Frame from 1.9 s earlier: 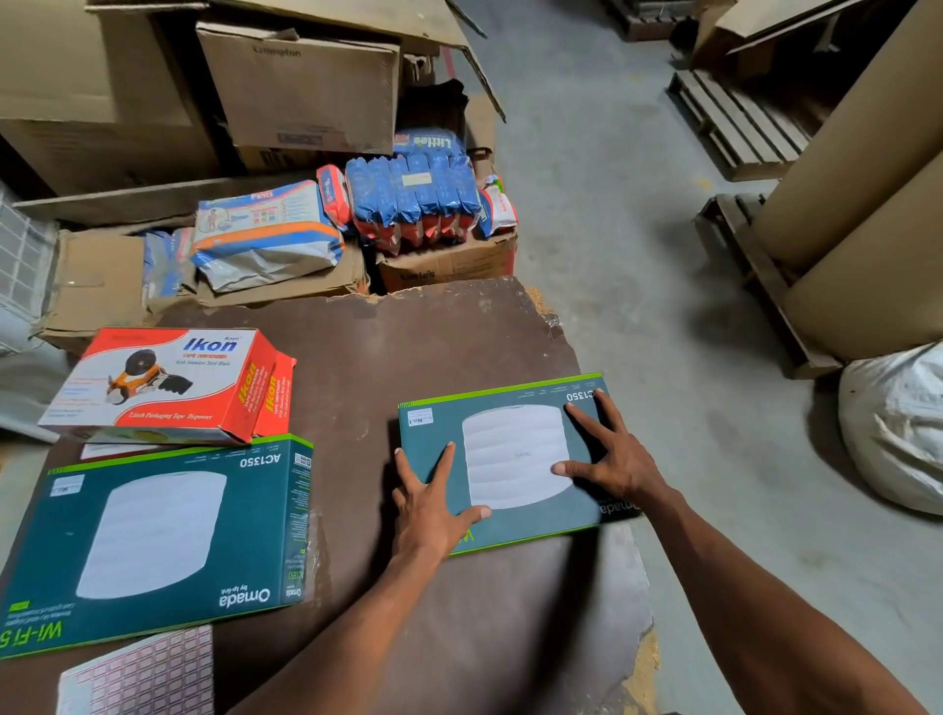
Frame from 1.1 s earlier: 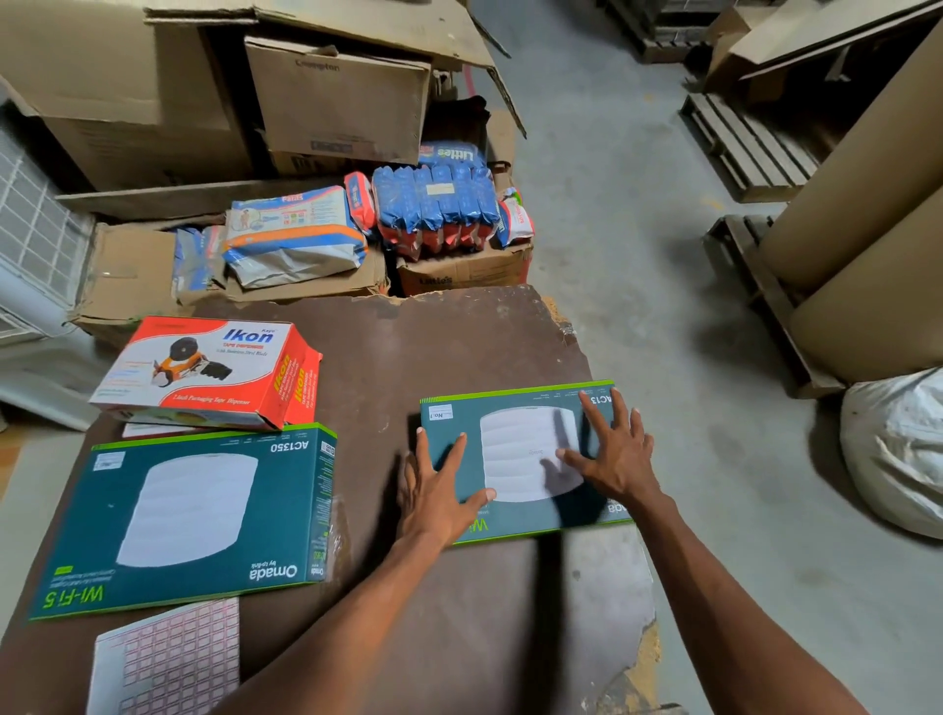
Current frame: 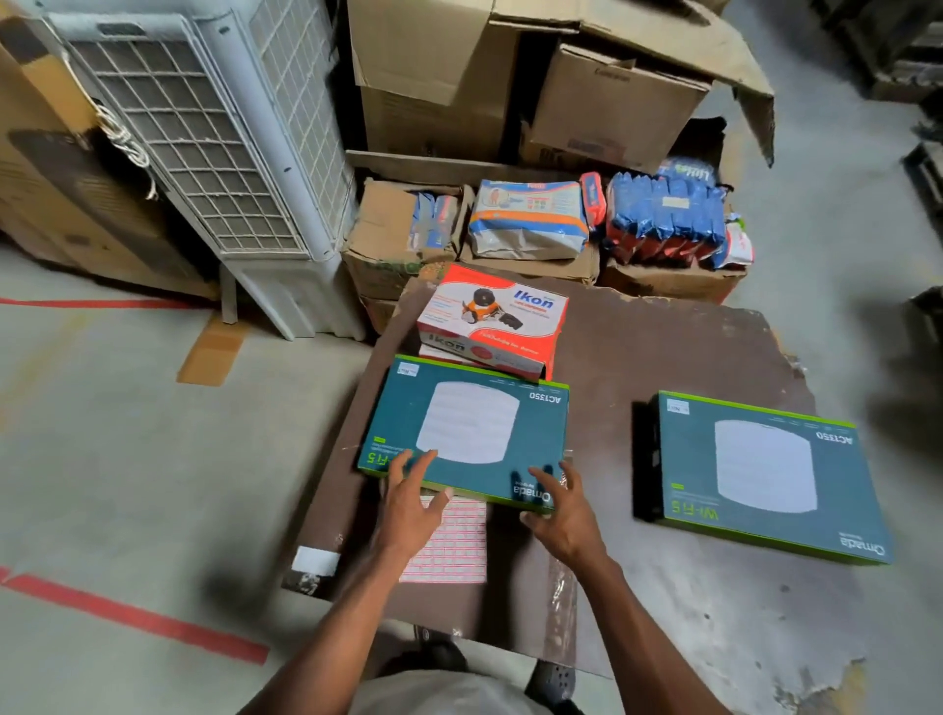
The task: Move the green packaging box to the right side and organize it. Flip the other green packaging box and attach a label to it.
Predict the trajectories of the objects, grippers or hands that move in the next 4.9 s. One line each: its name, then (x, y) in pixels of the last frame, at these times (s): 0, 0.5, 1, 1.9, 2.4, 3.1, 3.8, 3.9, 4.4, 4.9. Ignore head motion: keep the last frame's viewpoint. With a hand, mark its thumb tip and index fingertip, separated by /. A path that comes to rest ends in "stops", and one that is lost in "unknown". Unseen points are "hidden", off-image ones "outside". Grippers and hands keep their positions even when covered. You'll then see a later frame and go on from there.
green Omada packaging box: (467, 427) (468, 428) (474, 433) (486, 406) (459, 389) (433, 384) (467, 390) stops
left hand: (446, 493)/(436, 456) (400, 488)/(392, 437) (399, 479)/(393, 442) (388, 419)/(395, 405) (388, 480)/(382, 423) (381, 446)/(379, 406) (444, 360)/(455, 322) (451, 359)/(465, 322) (435, 367)/(458, 321) (459, 352)/(474, 320)
right hand: (523, 519)/(530, 473) (521, 515)/(525, 469) (523, 514)/(529, 480) (505, 427)/(499, 396) (410, 416)/(405, 372) (475, 366)/(454, 295) (493, 364)/(478, 304) (501, 367)/(492, 312) (501, 384)/(498, 326) (500, 382)/(495, 328)

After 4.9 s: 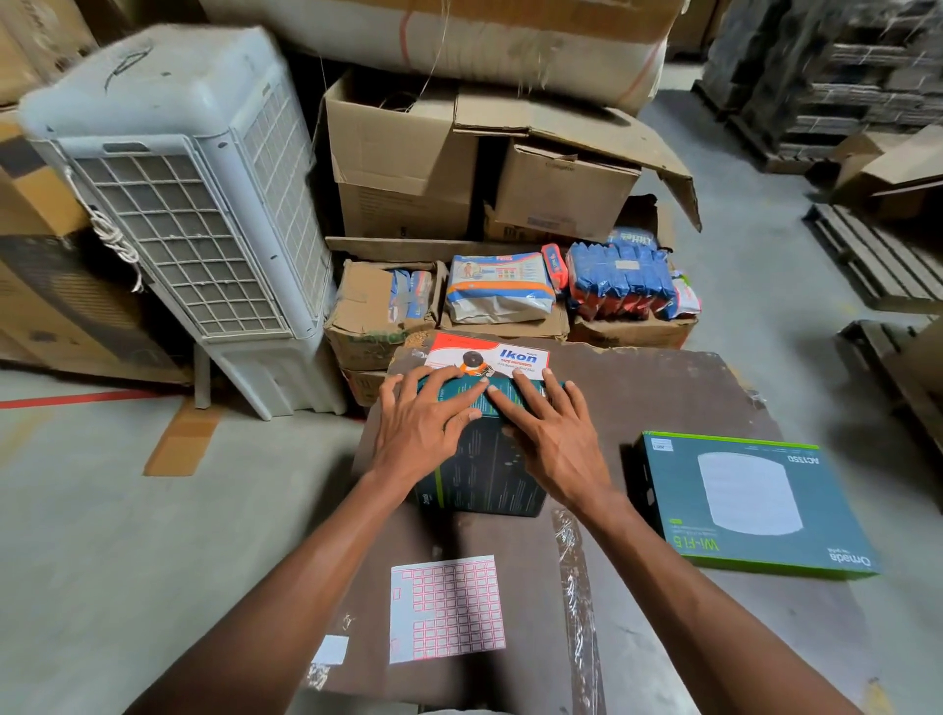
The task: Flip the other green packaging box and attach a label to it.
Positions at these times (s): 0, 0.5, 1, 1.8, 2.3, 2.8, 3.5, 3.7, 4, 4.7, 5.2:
small red and white label: hidden hidden hidden hidden hidden (405, 563) (500, 423) (493, 424) (486, 418) (476, 418) (475, 416)
right hand: (507, 432)/(498, 382) (517, 441)/(508, 401) (442, 587)/(435, 593) (409, 591)/(401, 579) (402, 575)/(402, 573) (397, 581)/(400, 573) (506, 423)/(511, 424) (495, 421)/(511, 396) (494, 417)/(489, 410) (483, 417)/(478, 380) (481, 413)/(493, 373)

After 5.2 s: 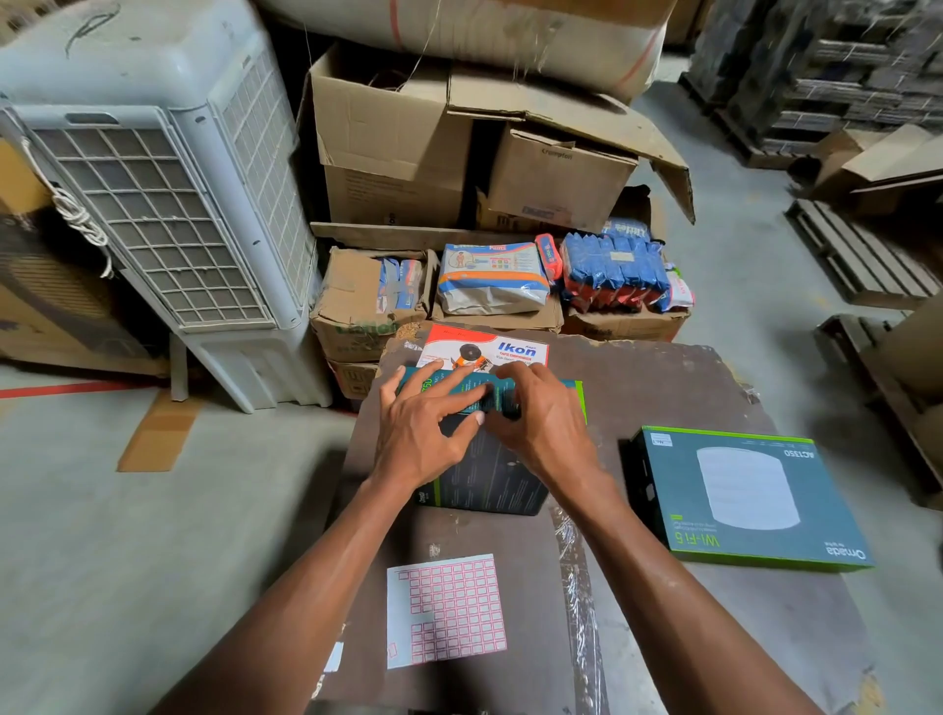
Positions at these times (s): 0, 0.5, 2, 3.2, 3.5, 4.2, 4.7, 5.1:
left hand: (480, 413)/(482, 385) (486, 407)/(486, 375) (486, 414)/(485, 392) (468, 413)/(480, 383) (470, 416)/(480, 383) (485, 413)/(479, 387) (467, 423)/(478, 386) (463, 428)/(470, 379)
right hand: (488, 410)/(501, 368) (501, 426)/(495, 408) (504, 417)/(503, 399) (520, 437)/(518, 375) (513, 426)/(519, 378) (519, 429)/(520, 380) (503, 431)/(518, 363) (493, 427)/(497, 366)

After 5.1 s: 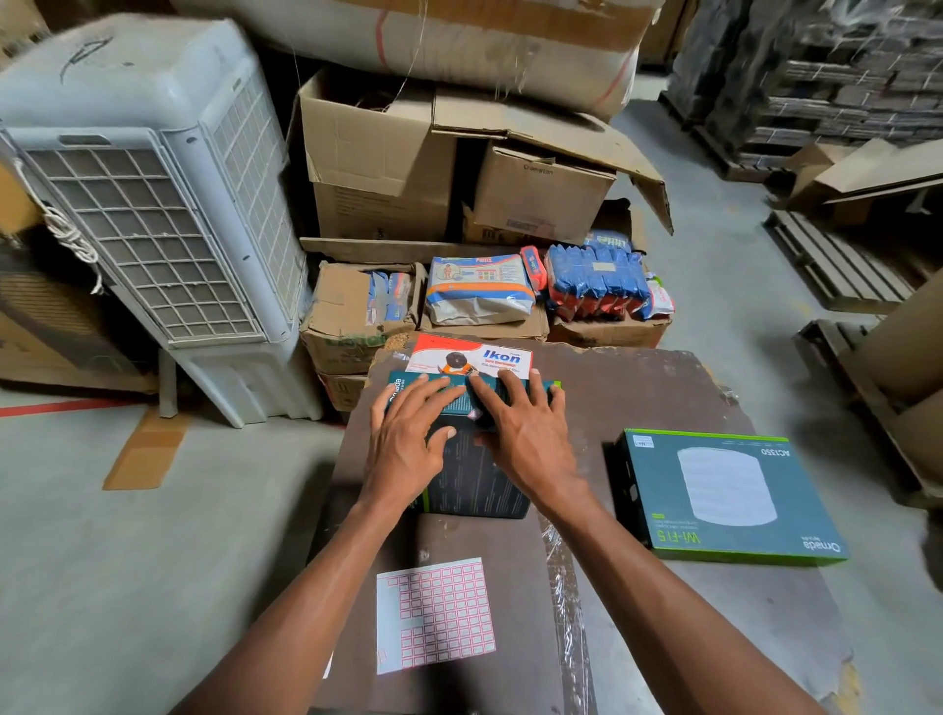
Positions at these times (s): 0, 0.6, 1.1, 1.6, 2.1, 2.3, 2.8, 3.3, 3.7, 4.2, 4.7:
green Omada packaging box: (473, 444) (480, 432) (480, 443) (503, 464) (502, 465) (499, 465) (495, 466) (489, 446) (487, 432) (490, 442) (488, 442)
left hand: (447, 430)/(453, 383) (449, 466)/(410, 392) (446, 447)/(458, 389) (476, 469)/(513, 417) (484, 468)/(474, 407) (471, 478)/(440, 405) (419, 481)/(395, 452) (412, 456)/(394, 402) (465, 413)/(463, 354) (476, 415)/(478, 376) (473, 408)/(479, 369)
right hand: (476, 429)/(478, 370) (530, 418)/(520, 361) (577, 464)/(587, 400) (576, 504)/(588, 459) (504, 477)/(500, 414) (490, 466)/(475, 416) (498, 459)/(472, 420) (532, 443)/(520, 391) (546, 475)/(548, 413) (511, 432)/(513, 384) (517, 427)/(513, 387)

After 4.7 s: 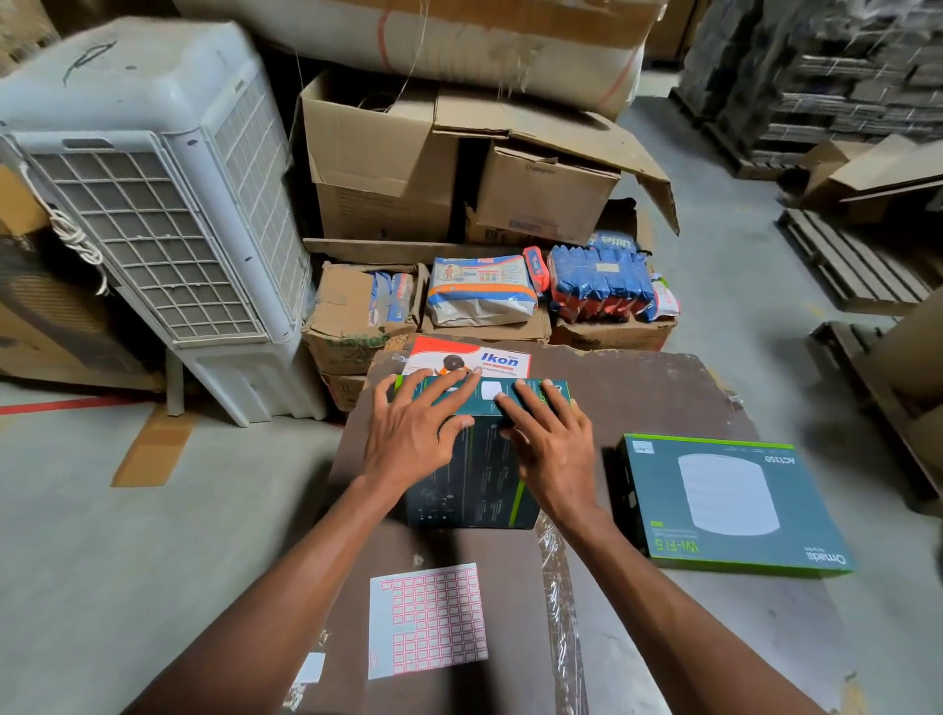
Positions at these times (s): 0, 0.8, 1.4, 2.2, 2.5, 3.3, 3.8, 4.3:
left hand: (463, 414)/(471, 374) (464, 418)/(479, 384) stops
right hand: (509, 433)/(505, 392) (455, 563)/(441, 543) (384, 662)/(377, 650) (384, 664)/(384, 637) (391, 643)/(385, 637) (378, 673)/(382, 640) (373, 658)/(378, 635) (376, 654)/(382, 642)

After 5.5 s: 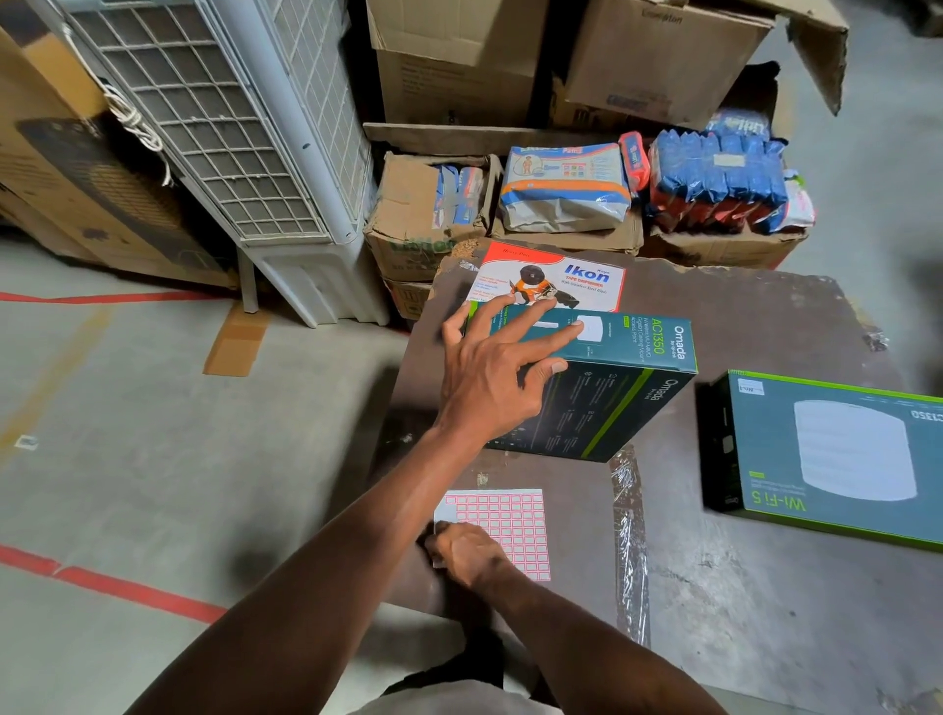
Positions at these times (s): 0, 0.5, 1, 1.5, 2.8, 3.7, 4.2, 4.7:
small red and white label: hidden hidden hidden hidden (489, 481) (572, 359) stops
right hand: (439, 551)/(441, 541) (446, 560)/(445, 552) (445, 560)/(439, 545) (445, 551)/(438, 539) (502, 476)/(493, 486) (583, 364)/(596, 350) (573, 379)/(590, 352) (579, 355)/(585, 337)

